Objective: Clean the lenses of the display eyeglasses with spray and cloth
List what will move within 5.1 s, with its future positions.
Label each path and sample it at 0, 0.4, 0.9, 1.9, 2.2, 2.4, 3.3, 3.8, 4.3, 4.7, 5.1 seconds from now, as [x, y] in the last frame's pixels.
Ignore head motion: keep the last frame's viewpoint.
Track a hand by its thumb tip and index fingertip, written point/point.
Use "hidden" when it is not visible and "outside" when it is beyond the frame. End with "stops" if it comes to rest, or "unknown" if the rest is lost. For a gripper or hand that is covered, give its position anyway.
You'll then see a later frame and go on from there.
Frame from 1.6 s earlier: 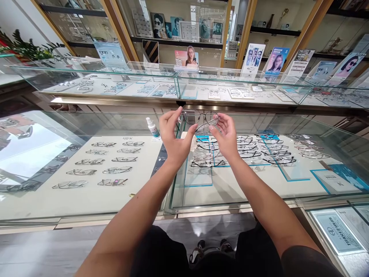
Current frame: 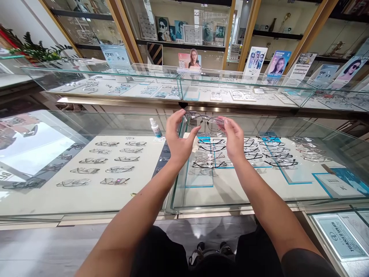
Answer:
thin dark-framed eyeglasses: [204, 122] [204, 121] [204, 122] [204, 129] [204, 132] [206, 134] [219, 129] [268, 160] [259, 165] [256, 165] [261, 168]
left hand: [200, 128]/[186, 112] [200, 127]/[185, 112] [199, 127]/[186, 111] [206, 134]/[201, 115] [204, 136]/[200, 116] [204, 136]/[201, 117] [191, 129]/[190, 130] [191, 129]/[191, 130] [188, 131]/[187, 134] stops
right hand: [225, 119]/[219, 118] [224, 119]/[218, 117] [223, 119]/[217, 119] [209, 131]/[209, 133] [206, 133]/[207, 135] [205, 135]/[206, 135] [219, 124]/[220, 124] [268, 160]/[267, 158] [260, 164]/[259, 165] [256, 163]/[257, 165] [262, 166]/[260, 165]

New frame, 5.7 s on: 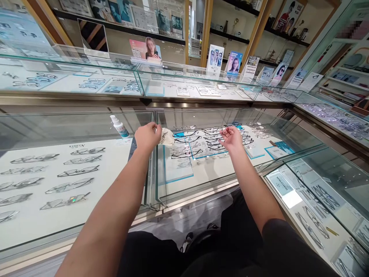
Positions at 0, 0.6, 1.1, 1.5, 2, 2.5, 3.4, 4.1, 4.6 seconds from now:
thin dark-framed eyeglasses: [225, 133] [217, 122] [194, 128] [190, 129] [186, 129] [184, 130] [191, 121] [186, 127] [186, 126]
left hand: [159, 127]/[158, 130] [163, 125]/[161, 129] [172, 128]/[170, 133] [188, 133]/[186, 133] [186, 131]/[181, 134] [185, 131]/[182, 134] [172, 124]/[168, 125] [175, 123]/[177, 127] [173, 126]/[172, 127]
right hand: [228, 128]/[228, 129] [221, 112]/[222, 113] [201, 116]/[199, 120] [203, 115]/[202, 124] [196, 121]/[195, 125] [186, 128]/[186, 130] [196, 119]/[197, 122] [189, 131]/[186, 134] [188, 132]/[186, 135]

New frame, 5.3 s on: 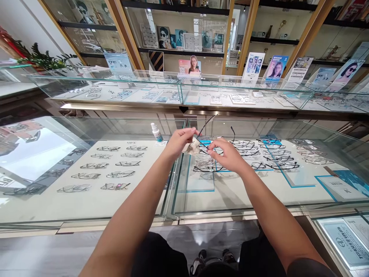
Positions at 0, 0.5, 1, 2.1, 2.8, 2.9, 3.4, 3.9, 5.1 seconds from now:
thin dark-framed eyeglasses: [210, 143] [218, 137] [234, 127] [213, 141] [217, 136] [219, 135] [220, 135] stops
small white spray bottle: [157, 133] [155, 131] [160, 124] [193, 141] [199, 144] [200, 145] [195, 138] [150, 130] [148, 134]
left hand: [196, 129]/[197, 137] [161, 132]/[145, 125] [170, 127]/[165, 124] [195, 128]/[195, 150] [202, 136]/[195, 154] [203, 137]/[195, 155] [197, 132]/[194, 145] [158, 134]/[154, 129] [156, 132]/[136, 125]
right hand: [209, 152]/[211, 154] [218, 138]/[219, 141] [233, 131]/[233, 132] [212, 143]/[211, 147] [217, 139]/[216, 143] [219, 138]/[218, 141] [221, 136]/[221, 139] [223, 136]/[223, 138] [224, 135]/[223, 137]

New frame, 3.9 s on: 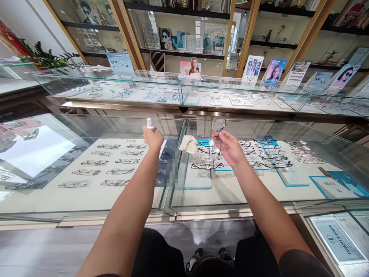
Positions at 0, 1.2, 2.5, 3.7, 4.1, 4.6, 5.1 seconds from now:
thin dark-framed eyeglasses: [218, 133] [219, 132] [219, 132] [214, 135] [211, 137] [210, 138] [207, 141]
beige cleaning cloth: [188, 145] [188, 145] [186, 137] [191, 129] [195, 128] [196, 131] [196, 133]
left hand: [158, 133]/[154, 128] [156, 131]/[137, 123] [181, 129]/[182, 132] [188, 125]/[190, 127] [190, 142]/[198, 127] [196, 136]/[199, 129] [203, 135]/[197, 134]
right hand: [219, 135]/[219, 136] [220, 133]/[219, 136] [220, 133]/[219, 136] [215, 136]/[215, 139] [211, 139]/[210, 143] [210, 141]/[210, 145] [206, 144]/[206, 149]

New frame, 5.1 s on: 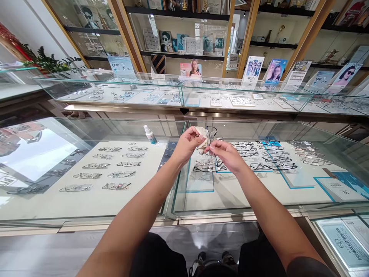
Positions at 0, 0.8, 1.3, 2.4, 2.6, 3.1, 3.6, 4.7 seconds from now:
left hand: [206, 138]/[199, 136] [210, 140]/[210, 135] [211, 140]/[211, 136] [200, 130]/[203, 128] [203, 131]/[200, 132] [206, 132]/[205, 140] [208, 138]/[209, 136] [212, 142]/[210, 140]

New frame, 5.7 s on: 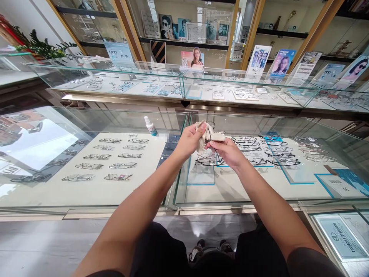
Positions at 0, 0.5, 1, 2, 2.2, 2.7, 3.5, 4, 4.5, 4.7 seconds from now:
thin dark-framed eyeglasses: [210, 139] [210, 139] [211, 136] [223, 129] [223, 129] [223, 129] [213, 126] [216, 126] [220, 124] [220, 124]
beige cleaning cloth: [206, 135] [208, 134] [207, 133] [216, 144] [217, 143] [214, 144] [213, 142] [212, 144] [215, 141] [216, 142]
left hand: [208, 124]/[207, 136] [209, 124]/[208, 135] [213, 129]/[209, 133] [217, 132]/[221, 144] [221, 136]/[220, 144] [220, 134]/[217, 142] [216, 132]/[214, 141] [218, 134]/[216, 141] [215, 130]/[206, 133] [215, 132]/[214, 132]
right hand: [210, 142]/[209, 144] [209, 142]/[207, 144] [210, 140]/[207, 139] [224, 129]/[221, 134] [223, 130]/[221, 133] [220, 131]/[218, 137] [215, 135]/[219, 132] [215, 136]/[216, 130] [218, 134]/[219, 128] [219, 133]/[220, 128]

